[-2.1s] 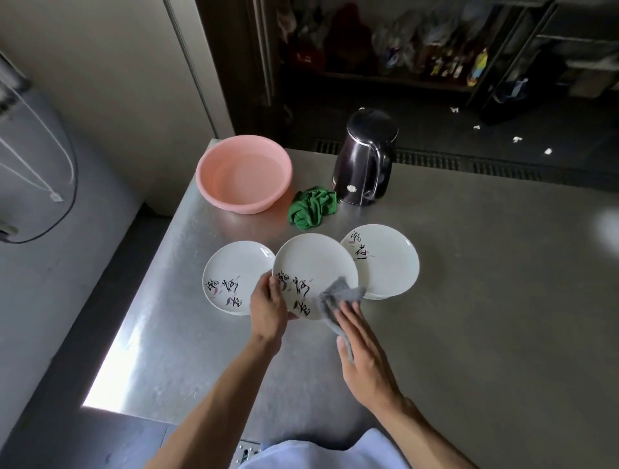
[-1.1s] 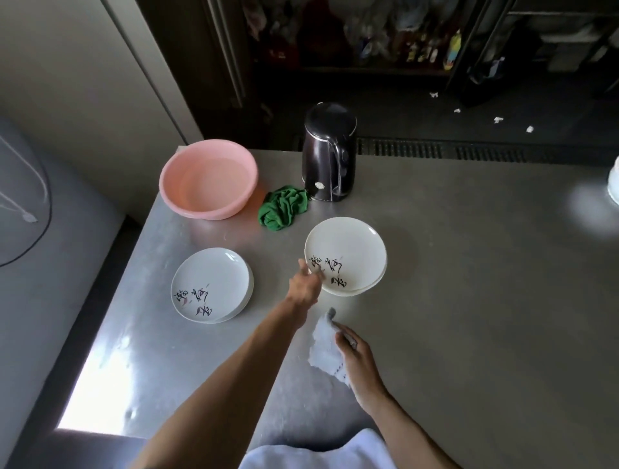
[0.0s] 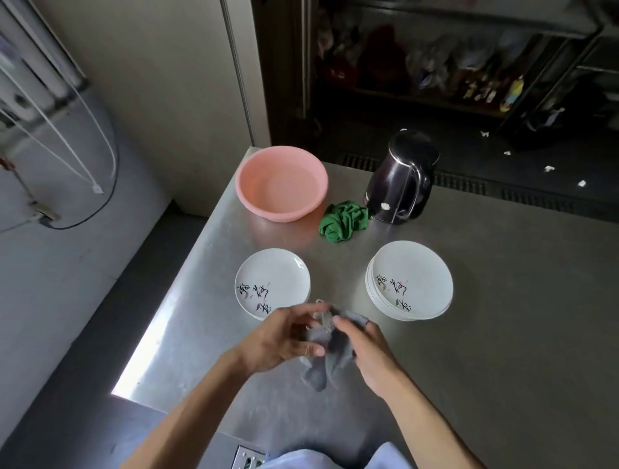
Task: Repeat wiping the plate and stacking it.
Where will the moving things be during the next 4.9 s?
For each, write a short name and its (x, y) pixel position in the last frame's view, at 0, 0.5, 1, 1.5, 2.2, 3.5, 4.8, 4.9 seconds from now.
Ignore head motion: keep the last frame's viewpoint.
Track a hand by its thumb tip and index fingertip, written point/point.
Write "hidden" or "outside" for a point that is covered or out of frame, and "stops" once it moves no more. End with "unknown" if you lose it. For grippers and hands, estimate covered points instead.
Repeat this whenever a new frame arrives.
white plate with black calligraphy: (273, 283) (273, 283) (273, 283) (273, 283) (273, 283) (271, 282) (365, 390) (365, 391)
grey wiping cloth: (330, 347) (353, 366) (335, 336) (333, 330) (307, 316) (309, 300) (390, 391) (397, 380)
left hand: (326, 349)/(332, 308) (319, 360)/(319, 361) (328, 308)/(342, 300) (303, 332)/(296, 314) (278, 312)/(272, 311) (236, 280)/(239, 279) (332, 367)/(344, 356) (334, 370)/(345, 356)
right hand: (334, 320)/(325, 312) (341, 323)/(332, 322) (390, 305)/(344, 312) (354, 314)/(356, 288) (315, 320)/(322, 315) (310, 292)/(306, 300) (371, 427)/(373, 398) (370, 404)/(379, 375)

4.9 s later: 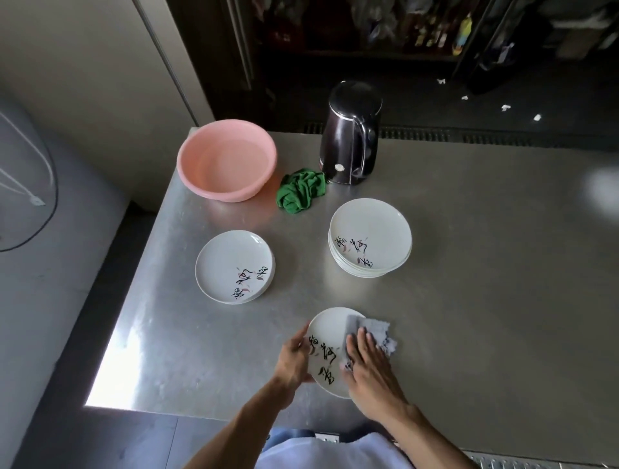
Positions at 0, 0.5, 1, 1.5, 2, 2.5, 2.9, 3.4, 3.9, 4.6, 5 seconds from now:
white plate with black calligraphy: (339, 351) (343, 347) (358, 346) (354, 337) (342, 338) (347, 348) (339, 344) (340, 352) (335, 357) (330, 351) (322, 336)
grey wiping cloth: (368, 335) (369, 325) (344, 321) (325, 321) (367, 314) (345, 317) (334, 316) (337, 320) (363, 319) (358, 319) (353, 319)
left hand: (306, 338)/(316, 322) (312, 337)/(322, 321) (321, 337)/(334, 319) (321, 342)/(315, 338) (316, 347)/(323, 329) (316, 349)/(330, 336) (318, 339)/(310, 342) (314, 352)/(323, 331) (306, 353)/(312, 335) (304, 346)/(307, 327) (301, 344)/(300, 337)
right hand: (344, 362)/(352, 334) (350, 345)/(354, 321) (343, 344)/(338, 338) (320, 341)/(316, 321) (341, 333)/(343, 314) (340, 338)/(332, 333) (334, 338)/(329, 342) (328, 342)/(329, 320) (341, 334)/(349, 316) (338, 334)/(346, 313) (333, 335)/(343, 314)

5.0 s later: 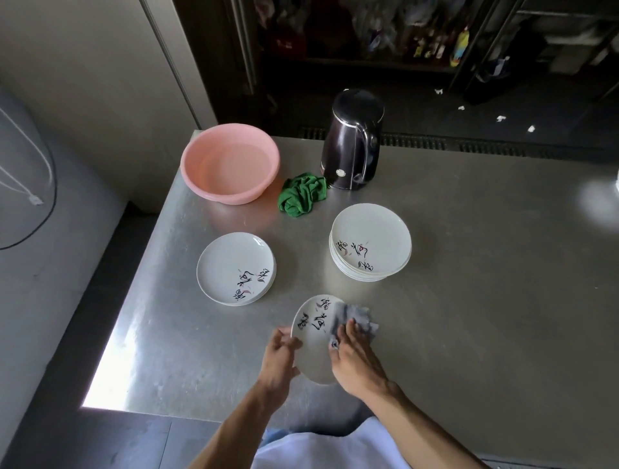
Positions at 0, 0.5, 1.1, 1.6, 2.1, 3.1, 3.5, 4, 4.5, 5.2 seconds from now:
white plate with black calligraphy: (324, 338) (313, 333) (331, 331) (335, 339) (343, 345) (328, 342) (333, 344) (338, 348) (334, 344) (337, 341)
grey wiping cloth: (354, 322) (333, 335) (374, 321) (337, 321) (317, 309) (336, 297) (337, 296) (318, 314) (357, 308) (361, 307)
left hand: (302, 345)/(301, 338) (287, 327)/(287, 311) (290, 326)/(299, 332) (305, 325)/(311, 334) (320, 337)/(330, 331) (314, 340)/(321, 333) (318, 339)/(317, 335) (316, 338)/(321, 330) (315, 338)/(323, 326) (317, 341)/(326, 325)
right hand: (334, 338)/(343, 317) (318, 357)/(321, 333) (358, 316)/(361, 308) (317, 350)/(322, 319) (307, 333)/(308, 308) (331, 323)/(328, 307) (331, 312)/(336, 293) (319, 340)/(314, 315) (340, 319)/(347, 298) (342, 315)/(348, 296)

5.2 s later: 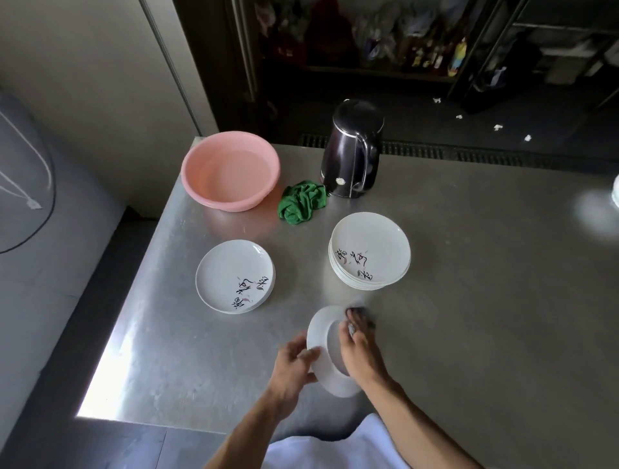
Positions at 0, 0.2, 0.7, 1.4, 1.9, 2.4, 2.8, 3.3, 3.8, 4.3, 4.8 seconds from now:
white plate with black calligraphy: (336, 351) (343, 353) (329, 353) (333, 362) (315, 331) (333, 347) (328, 335) (308, 306) (322, 263) (361, 249) (374, 248)
grey wiping cloth: (360, 316) (316, 319) (331, 312) (308, 331) (328, 325) (383, 332) (317, 333) (304, 314) (347, 344) (356, 342) (333, 332)
left hand: (316, 351)/(325, 335) (322, 353)/(328, 342) (315, 348)/(325, 339) (323, 353)/(328, 349) (309, 322)/(320, 319) (296, 334)/(310, 334) (290, 328)/(309, 334) (268, 307)/(287, 308) (283, 265)/(296, 261) (327, 262)/(333, 250) (318, 280)/(316, 268)
right hand: (341, 324)/(347, 305) (319, 352)/(312, 328) (327, 335)/(330, 311) (310, 345)/(306, 322) (320, 358)/(328, 326) (379, 327)/(374, 333) (306, 364)/(301, 338) (300, 349)/(291, 328) (361, 330)/(353, 341) (367, 324)/(358, 330) (351, 307)/(339, 316)

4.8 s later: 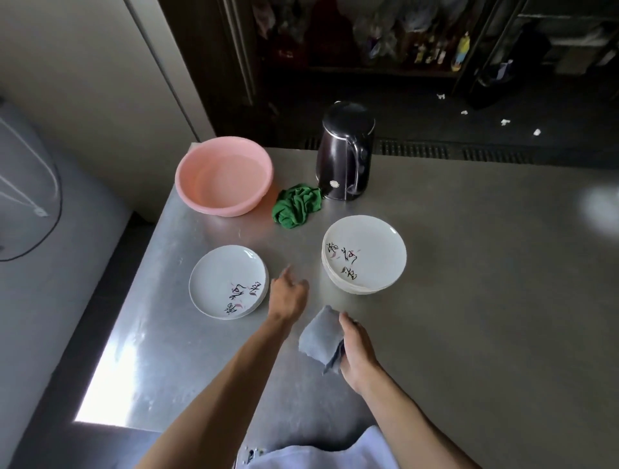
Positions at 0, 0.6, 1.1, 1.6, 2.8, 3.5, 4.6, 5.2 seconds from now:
white plate with black calligraphy: (228, 281) (228, 281) (231, 278) (300, 320) (343, 357) (330, 358) (318, 352) (328, 365)
grey wiping cloth: (322, 338) (265, 291) (266, 293) (325, 299) (317, 326) (355, 327) (347, 330) (309, 333)
left hand: (306, 286)/(306, 273) (191, 292)/(199, 286) (194, 286)/(196, 286) (262, 303)/(275, 294) (307, 348)/(321, 336) (305, 364)/(313, 340) (295, 365)/(301, 348) (295, 366)/(309, 345)
right hand: (340, 312)/(328, 321) (262, 278)/(255, 279) (266, 281)/(260, 283) (305, 315)/(318, 294) (310, 350)/(308, 328) (333, 339)/(343, 325) (327, 347)/(334, 330) (307, 363)/(307, 337)

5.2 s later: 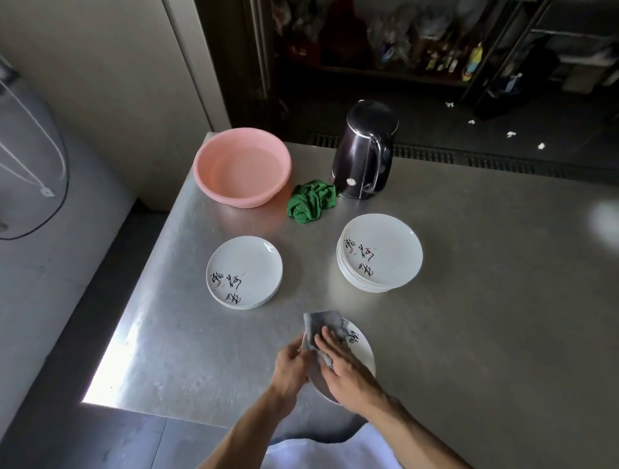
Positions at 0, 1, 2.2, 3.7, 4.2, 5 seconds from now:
white plate with black calligraphy: (342, 360) (330, 360) (330, 359) (324, 349) (329, 359) (332, 351)
grey wiping cloth: (324, 328) (327, 327) (377, 346) (351, 315) (320, 318) (317, 313)
left hand: (310, 359)/(326, 339) (304, 356)/(298, 352) (298, 338)/(304, 346) (306, 353)/(308, 347) (318, 348)/(324, 339) (319, 349)/(324, 339)
right hand: (322, 356)/(321, 331) (315, 355)/(317, 327) (381, 335)/(373, 341) (341, 322)/(349, 304) (313, 345)/(316, 316) (314, 346)/(310, 320)

